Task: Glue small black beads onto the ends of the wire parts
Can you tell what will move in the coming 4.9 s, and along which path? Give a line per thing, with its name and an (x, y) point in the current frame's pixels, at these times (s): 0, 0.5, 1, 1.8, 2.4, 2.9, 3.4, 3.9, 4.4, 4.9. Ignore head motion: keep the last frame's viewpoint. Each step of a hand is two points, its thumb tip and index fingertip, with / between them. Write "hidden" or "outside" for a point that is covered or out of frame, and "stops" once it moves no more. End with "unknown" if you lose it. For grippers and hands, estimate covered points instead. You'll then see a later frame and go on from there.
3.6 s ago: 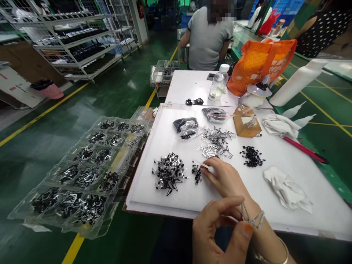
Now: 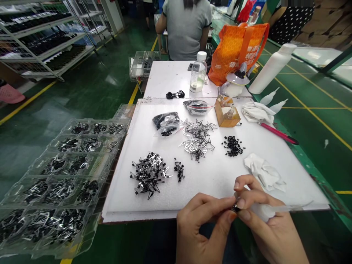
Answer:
V-shaped metal wire part: (235, 202) (235, 201) (235, 201) (233, 200) (220, 196) (208, 190) (216, 190) (216, 190) (212, 190) (223, 192)
small glue squeeze bottle with long nozzle: (264, 212) (264, 211) (263, 210) (261, 208) (279, 128) (256, 106) (296, 175) (305, 156) (270, 103) (256, 193)
small black bead: (237, 209) (236, 208) (235, 205) (233, 203) (214, 191) (203, 187) (211, 189) (210, 188) (206, 187) (221, 196)
thin metal applicator needle: hidden hidden hidden hidden hidden (236, 104) (238, 174) (247, 152) (247, 94) hidden
left hand: (232, 211)/(237, 199) (232, 209)/(238, 198) (232, 208)/(238, 198) (232, 203)/(235, 202) (220, 190)/(215, 193) (205, 188)/(203, 189) (213, 188)/(208, 190) (212, 189)/(208, 190) (207, 187)/(204, 188) (220, 193)/(217, 199)
right hand: (235, 207)/(236, 212) (233, 206)/(235, 210) (234, 203)/(237, 207) (231, 200)/(232, 197) (256, 115)/(248, 112) (240, 101)/(242, 105) (270, 159)/(266, 163) (279, 135)/(272, 142) (249, 94)/(248, 99) (228, 187)/(217, 177)

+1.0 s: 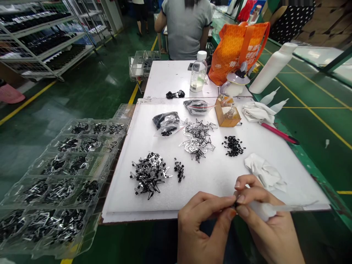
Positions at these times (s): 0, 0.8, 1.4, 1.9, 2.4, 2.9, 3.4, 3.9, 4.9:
V-shaped metal wire part: (235, 202) (234, 201) (221, 196) (209, 191) (217, 191) (217, 190) (212, 191) (223, 193) (242, 211)
small glue squeeze bottle with long nozzle: (264, 210) (262, 209) (281, 128) (257, 106) (297, 176) (307, 156) (272, 102) (257, 193) (272, 217)
small black bead: (236, 205) (234, 204) (215, 191) (204, 187) (211, 189) (211, 188) (206, 188) (222, 197) (246, 218)
thin metal applicator needle: hidden hidden hidden (237, 103) (239, 175) (248, 153) (247, 93) hidden hidden
left hand: (233, 209)/(239, 199) (233, 204)/(235, 203) (221, 191)/(216, 194) (206, 189)/(203, 189) (213, 189)/(209, 190) (213, 189)/(208, 190) (208, 188)/(204, 189) (221, 194)/(217, 199) (231, 212)/(240, 220)
right hand: (234, 203)/(238, 207) (232, 201)/(233, 198) (257, 115)/(249, 111) (240, 101)/(242, 105) (272, 160)/(267, 163) (281, 135)/(274, 142) (250, 94)/(248, 98) (228, 188)/(217, 177) (242, 215)/(238, 208)

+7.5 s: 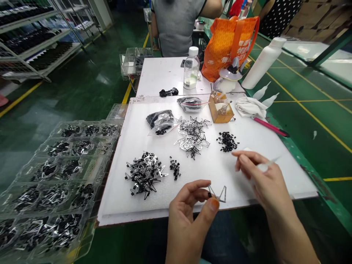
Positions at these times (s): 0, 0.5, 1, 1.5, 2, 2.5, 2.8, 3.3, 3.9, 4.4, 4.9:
V-shaped metal wire part: (219, 195) (207, 191) (210, 190) (211, 189) (213, 191) (221, 197) (224, 198) (228, 197) (229, 196) (225, 193) (210, 187)
small glue squeeze bottle with long nozzle: (262, 168) (234, 150) (262, 191) (266, 197) (263, 200) (254, 206) (255, 205) (257, 205) (257, 209) (252, 203) (252, 185)
small black bead: (210, 195) (199, 194) (204, 192) (204, 191) (206, 193) (214, 199) (218, 202) (222, 204) hidden hidden hidden
small black bead: hidden hidden (244, 186) (251, 192) (242, 193) (229, 198) (230, 197) (231, 195) (232, 195) (228, 191) (216, 187)
left hand: (219, 193)/(208, 184) (210, 189)/(196, 181) (214, 190)/(201, 180) (215, 189)/(200, 180) (214, 194)/(205, 184) (214, 201)/(216, 192) (217, 201)/(222, 194) (220, 202)/(225, 195) (220, 202)/(227, 196) (216, 200)/(223, 192) (207, 190)/(201, 181)
right hand: (237, 157)/(230, 157) (223, 147)/(223, 148) (239, 185)/(238, 185) (250, 194)/(248, 190) (239, 194)/(241, 192) (227, 200)/(228, 196) (232, 192)/(229, 182) (227, 198)/(233, 197) (227, 195)/(237, 191) (224, 190)/(230, 179) (233, 165)/(228, 155)

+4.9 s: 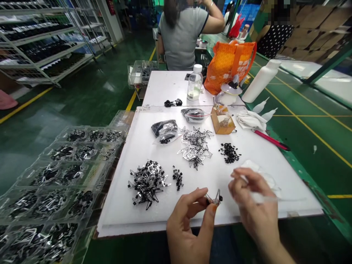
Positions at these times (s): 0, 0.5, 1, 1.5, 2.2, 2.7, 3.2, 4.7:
V-shaped metal wire part: (215, 199) (199, 198) (214, 203) (213, 203) (225, 211) (236, 218) stops
small glue squeeze bottle with long nozzle: (256, 198) (241, 118) (304, 193) (299, 145) (254, 201) (260, 217) (263, 221) (262, 222)
small black bead: hidden hidden (206, 209) (206, 209) (218, 221) hidden hidden hidden
small black bead: (221, 198) (206, 197) (220, 202) (220, 202) (229, 210) (240, 215) (240, 217) hidden
thin metal applicator needle: hidden (222, 114) (246, 188) (264, 132) hidden hidden hidden hidden
left hand: (212, 201)/(206, 192) (196, 199)/(188, 193) (210, 206)/(204, 199) (209, 205)/(204, 199) (214, 214)/(218, 214) (227, 218)/(231, 218) (225, 219)/(232, 220) (225, 218)/(231, 216)
right hand: (237, 177)/(232, 166) (227, 112)/(230, 116) (284, 170)/(273, 180) (252, 120)/(251, 127) (237, 203)/(218, 187) (237, 220)/(230, 214) (234, 221)/(230, 210) (245, 218)/(235, 215)

